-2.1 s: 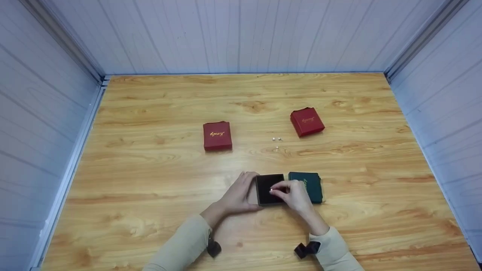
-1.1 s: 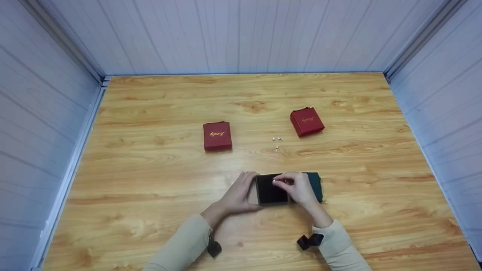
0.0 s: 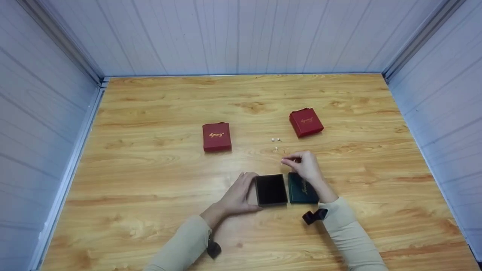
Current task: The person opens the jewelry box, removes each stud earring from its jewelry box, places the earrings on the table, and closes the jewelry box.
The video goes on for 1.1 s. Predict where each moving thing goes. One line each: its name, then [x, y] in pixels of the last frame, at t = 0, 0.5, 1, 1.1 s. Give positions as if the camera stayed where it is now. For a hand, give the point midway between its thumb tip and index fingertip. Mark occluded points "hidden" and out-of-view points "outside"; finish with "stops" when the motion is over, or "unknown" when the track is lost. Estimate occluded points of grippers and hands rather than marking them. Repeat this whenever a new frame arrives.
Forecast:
pearl stud earring: [282, 160] [284, 152] stops
right hand: [280, 158] [282, 150] [282, 146] [282, 146]

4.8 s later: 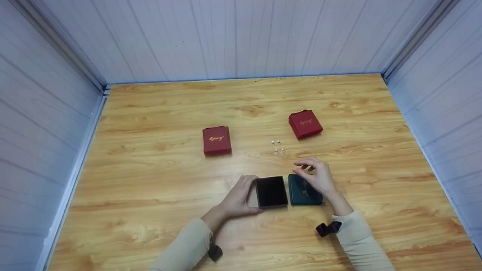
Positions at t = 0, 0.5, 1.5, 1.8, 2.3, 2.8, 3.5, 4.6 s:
green jewelry box lid: [305, 189] [305, 189] [305, 189] [305, 189] [305, 189] [305, 189] [303, 190] [288, 189]
right hand: [292, 165] [293, 176] [294, 186] [295, 186] [294, 188] [294, 188] [293, 188] [279, 189]

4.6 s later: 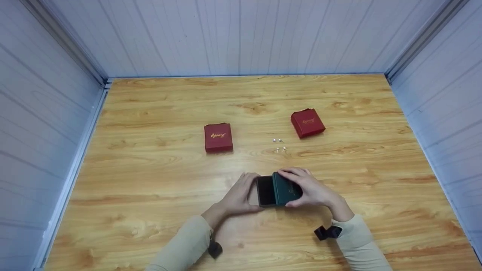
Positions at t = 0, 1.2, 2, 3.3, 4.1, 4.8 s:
green jewelry box lid: [289, 188] [275, 190] hidden [271, 191] stops
right hand: [280, 187] [266, 189] unknown

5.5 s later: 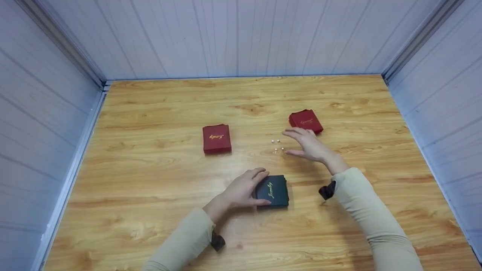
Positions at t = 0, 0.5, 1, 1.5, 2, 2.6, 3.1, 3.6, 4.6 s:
green jewelry box lid: [272, 190] [272, 191] [274, 191] [273, 191] [273, 191] [273, 191] [271, 192] [268, 192] [251, 179]
left hand: [267, 185] [271, 187] [272, 191] [273, 192] [272, 191] [272, 192] [271, 192] [266, 192] [250, 178]
right hand: [282, 141] [285, 129] [291, 119] [295, 116] [294, 116] [296, 116] [296, 118] [297, 118] [299, 120]

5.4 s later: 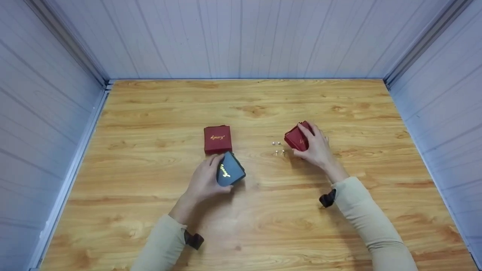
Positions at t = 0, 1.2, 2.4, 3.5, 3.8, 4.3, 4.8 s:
green jewelry box lid: [227, 170] [197, 166] [185, 150] [182, 141] stops
red jewelry box: [302, 138] [283, 170] [266, 193] [261, 202] stops
left hand: [226, 169] [195, 165] [182, 149] [179, 139] stops
right hand: [293, 136] [274, 171] [257, 196] [252, 207] stops

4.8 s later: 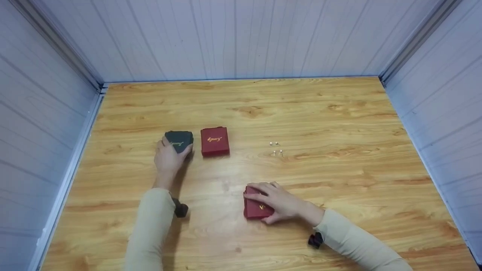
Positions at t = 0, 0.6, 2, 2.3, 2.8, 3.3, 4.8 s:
left hand: [175, 140] [176, 137] [213, 166] [219, 173] [230, 187] [241, 198] [247, 199]

